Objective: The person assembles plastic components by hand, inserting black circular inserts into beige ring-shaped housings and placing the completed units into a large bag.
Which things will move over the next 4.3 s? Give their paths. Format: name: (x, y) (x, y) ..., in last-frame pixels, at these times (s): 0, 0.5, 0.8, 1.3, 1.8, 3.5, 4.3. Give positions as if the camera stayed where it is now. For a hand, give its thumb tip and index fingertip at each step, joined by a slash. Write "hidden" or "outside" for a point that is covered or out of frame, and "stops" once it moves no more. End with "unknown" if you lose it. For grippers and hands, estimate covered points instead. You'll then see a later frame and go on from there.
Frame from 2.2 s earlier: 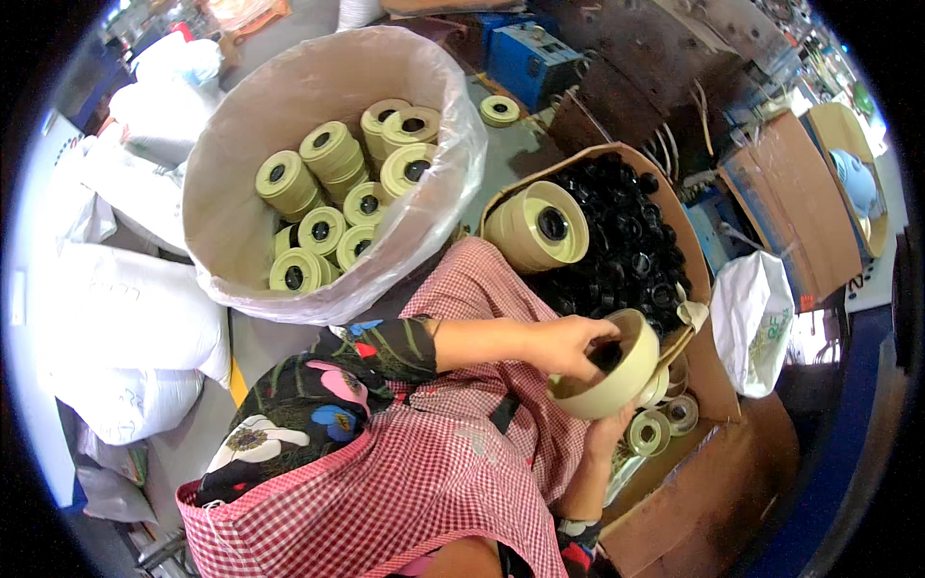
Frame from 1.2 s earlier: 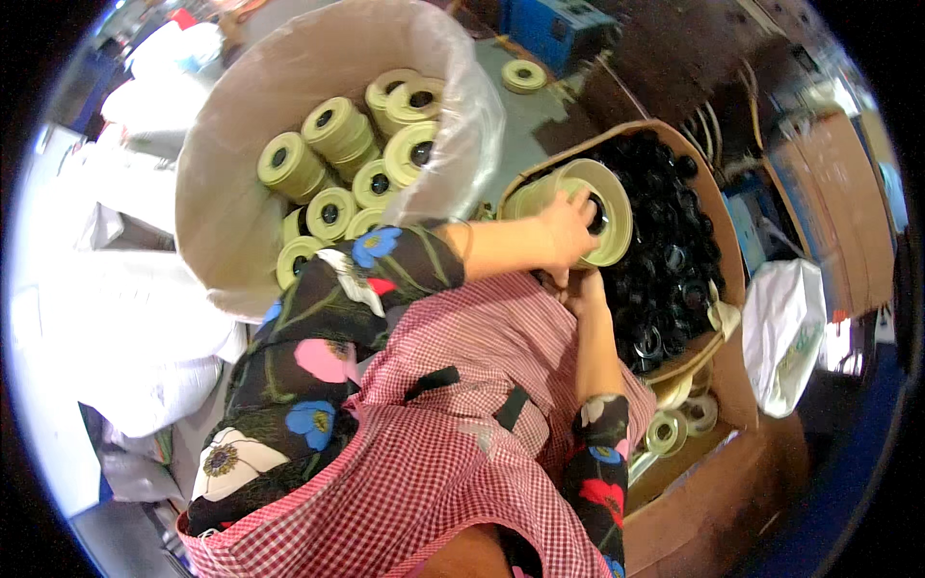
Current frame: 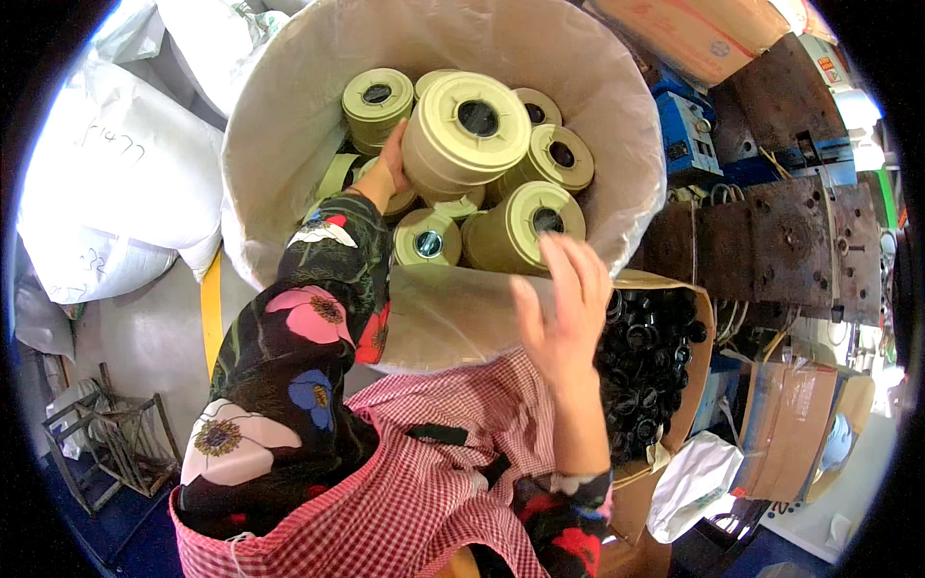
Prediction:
tall stack of assembled beige housings: (465, 133) (471, 161) (475, 162) (562, 211) hidden hidden hidden
short stack of beige ring housings: hidden hidden hidden hidden (618, 513) (574, 502) (691, 341)
beige ring housing: hidden hidden hidden hidden hidden (592, 536) (683, 469)
left hand: (415, 119)/(448, 128) (424, 156)/(420, 167) (424, 148)/(428, 164) (450, 90)/(446, 96) (606, 404)/(617, 386) (551, 403)/(558, 391) (549, 403)/(557, 394)
right hand: (526, 280)/(554, 241) (527, 300)/(529, 278) (510, 289)/(514, 263) (518, 331)/(539, 303) (574, 462)/(584, 456) (567, 523)/(570, 530) (572, 477)/(589, 470)

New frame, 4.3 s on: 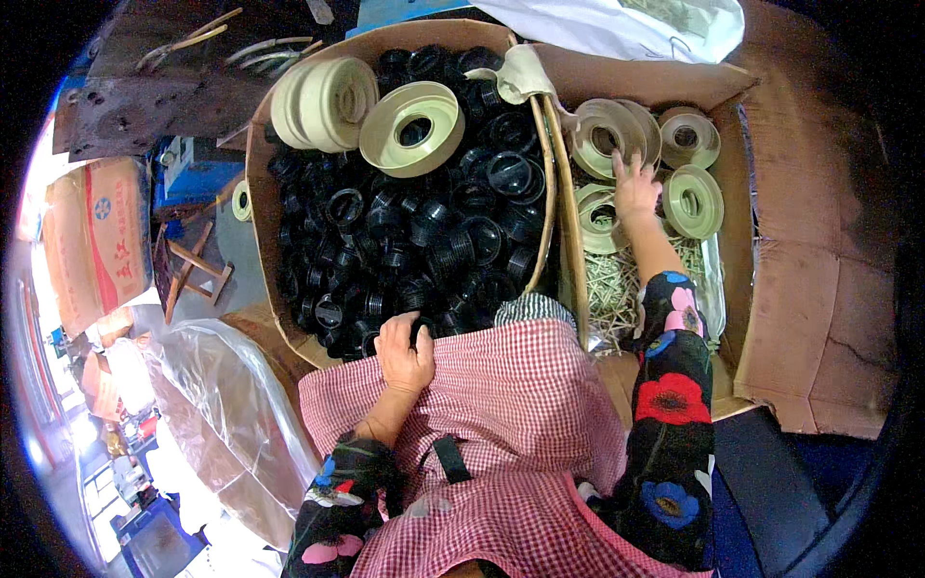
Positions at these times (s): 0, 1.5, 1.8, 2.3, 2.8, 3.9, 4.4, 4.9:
beige ring housing: (640, 130) (640, 130) (627, 150) (537, 112) (453, 65) stops
beige ring housing: (692, 201) (692, 201) (692, 201) (692, 201) (692, 201) (679, 211) (671, 169) (436, 153)
beige ring housing: hidden hidden hidden (652, 207) (652, 207) (652, 207) (654, 239) (509, 235)
thin beige plastic sprue: hidden (438, 180) (438, 180) (438, 180) (430, 151) hidden hidden hidden
right hand: (628, 184)/(619, 152) (624, 180)/(629, 167) (624, 189)/(625, 187) (546, 194)/(552, 179) (437, 197)/(434, 190) (641, 225)/(645, 222) (705, 203)/(689, 186) (562, 158)/(559, 145)

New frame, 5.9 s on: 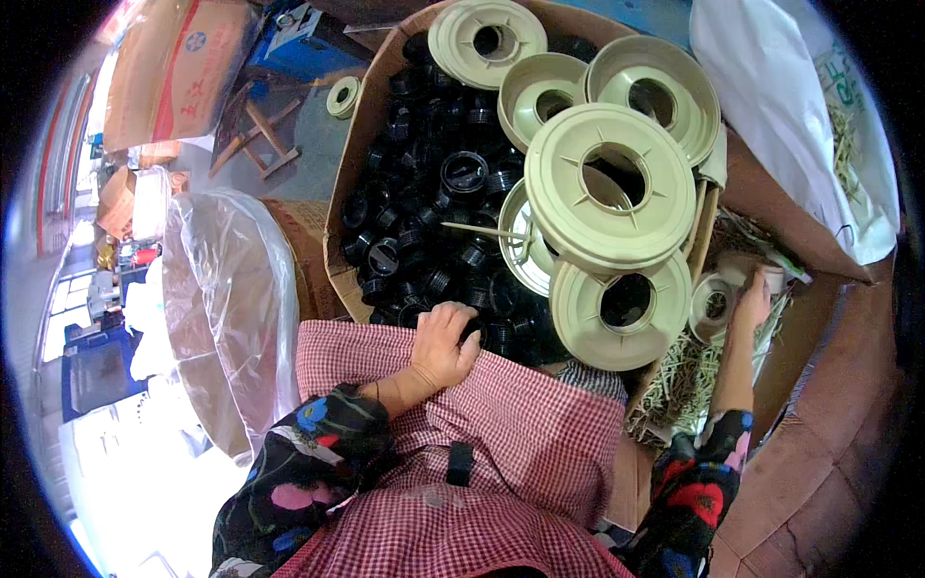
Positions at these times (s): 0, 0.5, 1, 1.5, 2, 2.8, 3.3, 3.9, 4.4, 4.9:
beige ring housing: (750, 275) (710, 223) (369, 216) stops
thin beige plastic sprue: (487, 231) (487, 231) (449, 237) (413, 243) (308, 484) (289, 479) stops
left hand: (473, 337)/(471, 314) (493, 329)/(486, 308) (468, 352)/(479, 329) (479, 352)/(482, 325) (483, 352)/(483, 322) (482, 351)/(482, 319) stops
right hand: (760, 265)/(756, 267) (707, 251)/(711, 221) (553, 253)/(555, 212) (412, 240)/(409, 214) (294, 478)/(263, 476) (266, 484)/(249, 494) (270, 492)/(250, 500) (275, 489)/(251, 495) (279, 485)/(252, 500) (277, 480)/(249, 496)

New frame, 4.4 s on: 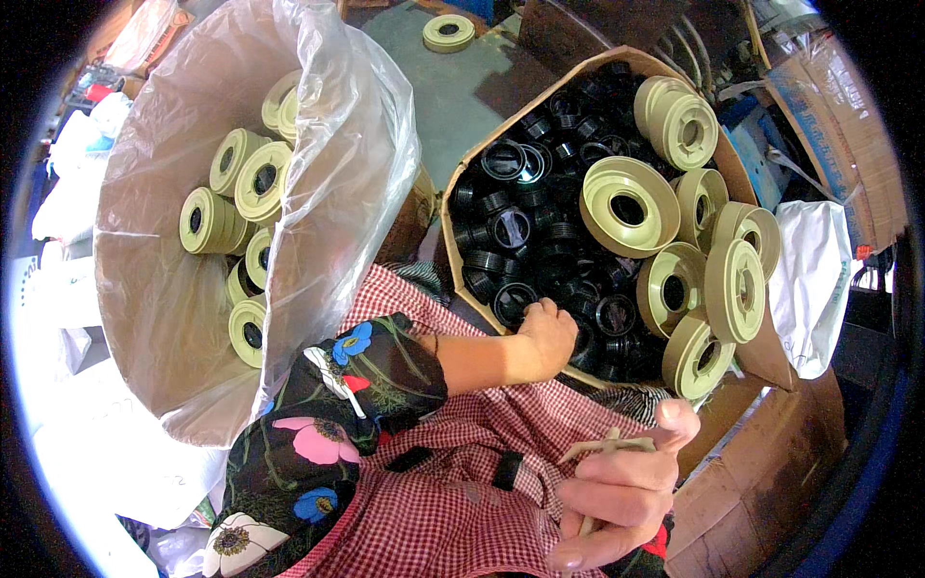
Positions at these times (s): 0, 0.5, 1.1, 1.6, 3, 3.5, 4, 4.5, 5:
beige ring housing: (630, 207) (630, 207) (630, 207) (630, 207) (630, 207) (630, 207) (630, 213) (641, 220) (629, 226)
thin beige plastic sprue: (596, 494) (597, 491) (594, 488) (592, 486) (618, 277) hidden hidden hidden hidden
left hand: (551, 348)/(556, 322) (551, 348)/(556, 324) (551, 349)/(557, 323) (548, 351)/(555, 325) (549, 353)/(557, 323) (578, 339)/(575, 307) (526, 247)/(526, 218) (544, 255)/(543, 231) (616, 218)/(609, 217)
right hand: (551, 517)/(539, 560) (552, 510)/(536, 558) (554, 506)/(536, 549) (546, 525)/(531, 550) (621, 271)/(608, 249) (790, 300)/(774, 282) (604, 248)/(611, 236) (702, 228)/(697, 209) (629, 230)/(631, 212)

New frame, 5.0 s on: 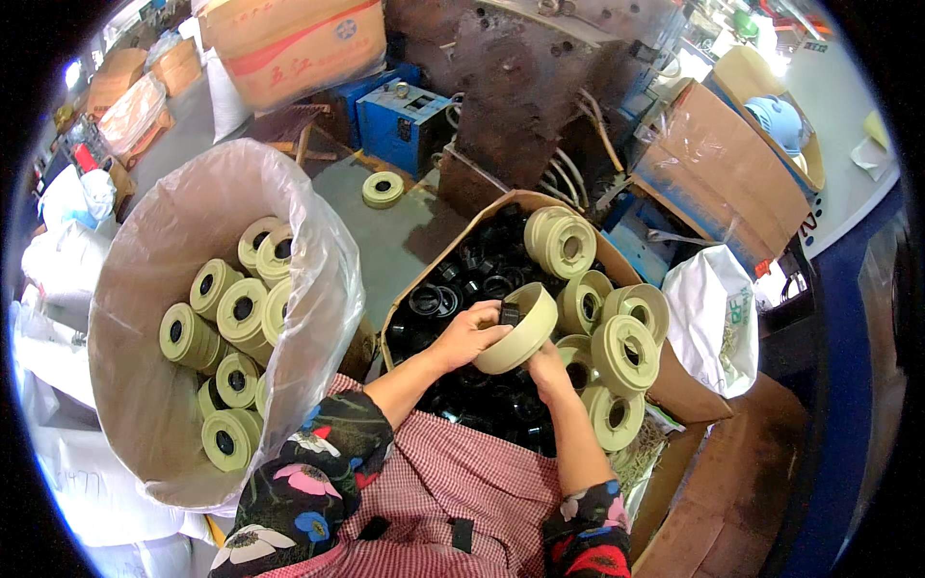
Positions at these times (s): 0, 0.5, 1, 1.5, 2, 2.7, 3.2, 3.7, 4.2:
beige ring housing: (626, 354) (626, 354) (626, 354) (626, 354) (626, 354) (624, 349) (554, 315) (521, 335) (517, 340)
beige ring housing: (516, 329) (515, 340) (504, 338) (518, 328) (513, 333) (434, 331) stops
black circular insert: (509, 314) (502, 333) (533, 335) (501, 320) (501, 325) (460, 328) (435, 330) stops
left hand: (507, 327)/(503, 328) (518, 352)/(509, 315) (506, 324)/(525, 334) (521, 333)/(513, 310) (519, 333)/(510, 307) (468, 348)/(455, 329) (467, 408)/(463, 405) (514, 347)/(505, 329) (514, 337)/(511, 318)
right hand: (522, 334)/(526, 322) (539, 330)/(533, 321) (531, 348)/(529, 318) (554, 330)/(539, 320) (533, 333)/(520, 345) (593, 357)/(627, 341) (542, 343)/(561, 318) (543, 343)/(529, 329) (536, 339)/(530, 325)

